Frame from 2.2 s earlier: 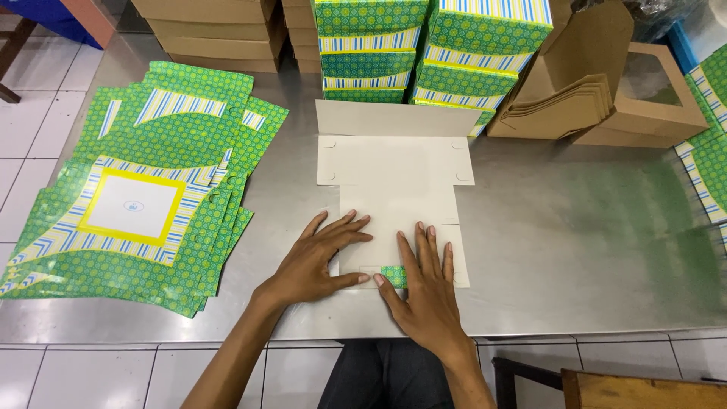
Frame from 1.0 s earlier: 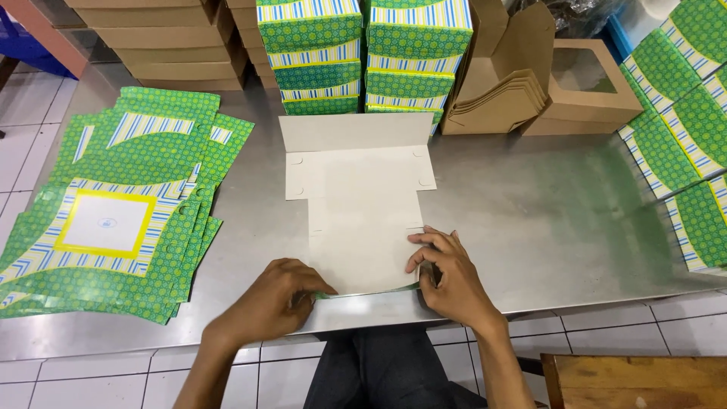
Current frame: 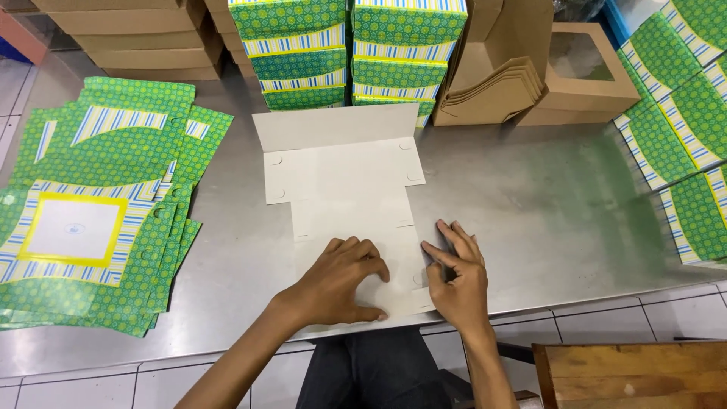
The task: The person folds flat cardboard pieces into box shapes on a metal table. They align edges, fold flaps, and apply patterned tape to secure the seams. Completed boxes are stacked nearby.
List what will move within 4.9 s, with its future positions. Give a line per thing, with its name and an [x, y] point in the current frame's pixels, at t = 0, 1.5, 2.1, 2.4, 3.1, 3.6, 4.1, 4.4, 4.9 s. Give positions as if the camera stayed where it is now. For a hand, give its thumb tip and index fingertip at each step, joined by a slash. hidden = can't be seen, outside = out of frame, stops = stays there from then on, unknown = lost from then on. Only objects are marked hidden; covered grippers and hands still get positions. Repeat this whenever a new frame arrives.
green patterned cardboard box blank: [349, 212] [341, 199] [328, 202] [330, 198] [329, 199] [334, 218] [348, 221] [350, 219] [341, 222]
left hand: [379, 316]/[383, 284] [280, 111]/[278, 107] [373, 256]/[361, 187] [375, 248]/[362, 187] [377, 246]/[362, 187] [346, 206]/[321, 157] [332, 196]/[305, 153] [319, 188]/[276, 173] [404, 212]/[395, 182]
right hand: [436, 268]/[420, 245] [396, 239]/[405, 233] [386, 220]/[392, 232] [380, 236]/[383, 236] [403, 285]/[417, 278] [435, 281]/[432, 279] [460, 203]/[450, 194] [429, 181]/[422, 175] [422, 180]/[412, 176]

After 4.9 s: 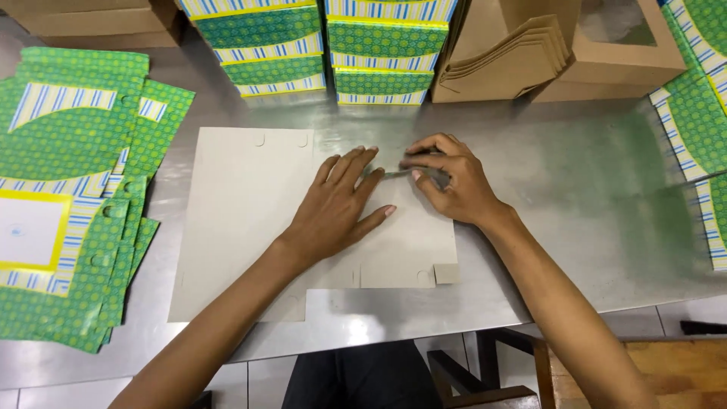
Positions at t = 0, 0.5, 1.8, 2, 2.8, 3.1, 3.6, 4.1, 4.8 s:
green patterned cardboard box blank: [318, 222] [305, 221] [302, 221] stops
left hand: [391, 210]/[381, 174] [385, 218]/[372, 182] [410, 251]/[379, 191] [408, 249]/[379, 190] [413, 258]/[382, 192] [413, 257]/[381, 193] [406, 246]/[379, 187] [406, 244]/[380, 188] [418, 246]/[380, 189]
right hand: [414, 171]/[402, 167] [388, 159]/[372, 138] [372, 176]/[400, 173] [399, 174]/[425, 173] [380, 175]/[408, 168] [357, 173]/[390, 167] [400, 171]/[429, 165] [411, 171]/[435, 163] [404, 173]/[429, 168]

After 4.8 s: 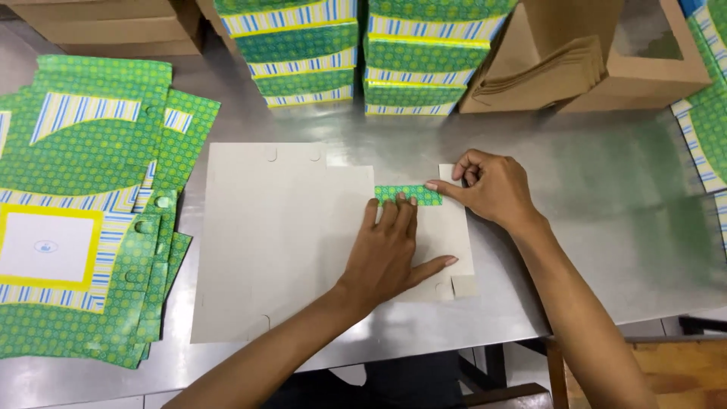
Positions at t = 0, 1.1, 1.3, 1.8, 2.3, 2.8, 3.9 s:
left hand: [453, 262]/[412, 203] [440, 258]/[411, 203] [438, 259]/[412, 203] [408, 314]/[412, 218] [409, 300]/[431, 230] [416, 282]/[421, 238] [398, 291]/[406, 221]
right hand: [435, 187]/[459, 182] [389, 191]/[415, 170] [434, 187]/[454, 170] [447, 187]/[462, 175] [462, 253]/[457, 246] [471, 265]/[471, 246] [444, 265]/[429, 232]

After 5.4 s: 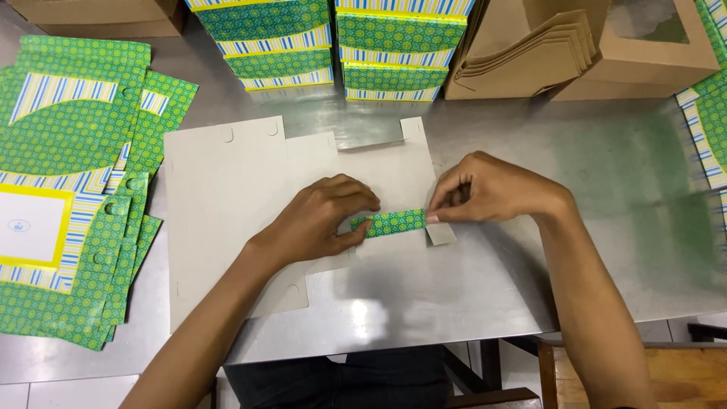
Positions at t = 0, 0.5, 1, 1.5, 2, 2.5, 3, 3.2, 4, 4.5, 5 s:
left hand: [367, 222]/[377, 213] [362, 221]/[386, 218] [361, 216]/[385, 219] [360, 217]/[384, 219] [359, 217]/[384, 218] [360, 218]/[384, 219] [358, 218]/[385, 218] [358, 218]/[386, 220] [358, 218]/[384, 219] [359, 217]/[386, 218] [374, 235]/[386, 219]
right hand: [428, 222]/[426, 226] [432, 223]/[437, 200] [398, 228]/[410, 182] [365, 236]/[388, 190] [423, 229]/[437, 194] [405, 229]/[419, 196] [363, 241]/[388, 206] [375, 235]/[398, 205] [389, 230]/[409, 200] [366, 235]/[385, 206] [424, 221]/[434, 194]

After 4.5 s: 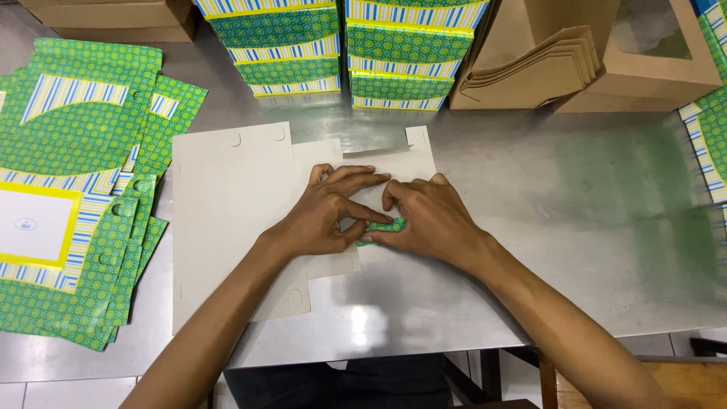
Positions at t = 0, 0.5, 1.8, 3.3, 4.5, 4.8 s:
green patterned cardboard box blank: [306, 217] [305, 217] [381, 240] [358, 249] [354, 246] [353, 245]
left hand: [363, 223]/[390, 225] [378, 241]/[390, 225] [269, 174]/[282, 153] [400, 194]/[388, 146] [386, 192]/[385, 147] [387, 196]/[385, 148]
right hand: [370, 241]/[389, 212] [427, 228]/[438, 201] [440, 201]/[450, 189] [418, 156]/[407, 160] [393, 169]/[394, 132] [392, 194]/[393, 124]

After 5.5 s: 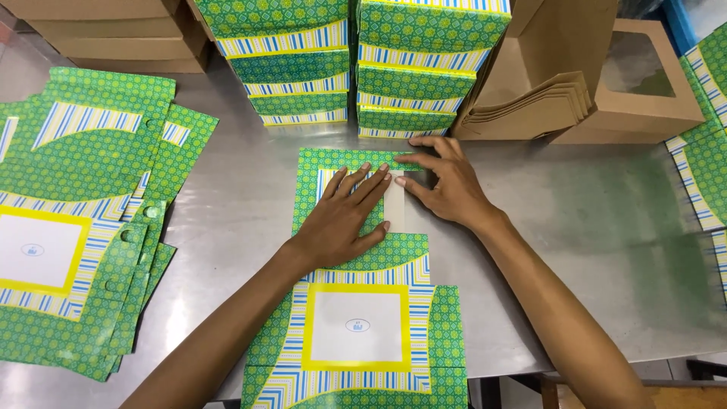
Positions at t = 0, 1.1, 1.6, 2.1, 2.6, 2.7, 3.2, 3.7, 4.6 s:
green patterned cardboard box blank: [360, 273] [361, 273] [360, 273] [359, 273] [361, 273] [364, 273] [387, 279] [387, 278] [397, 282]
left hand: [390, 224]/[392, 182] [387, 224]/[391, 182] [387, 227]/[391, 183] [336, 175]/[346, 144] [331, 188]/[316, 151] [330, 190]/[314, 152] [318, 185]/[323, 162] [335, 195]/[319, 179] [331, 180]/[307, 154]
right hand: [402, 183]/[396, 161] [399, 232]/[397, 166] [403, 175]/[398, 163] [403, 210]/[396, 163] [397, 226]/[367, 185] [390, 233]/[357, 196] [403, 213]/[379, 199] [398, 212]/[380, 201] [385, 210]/[382, 204]

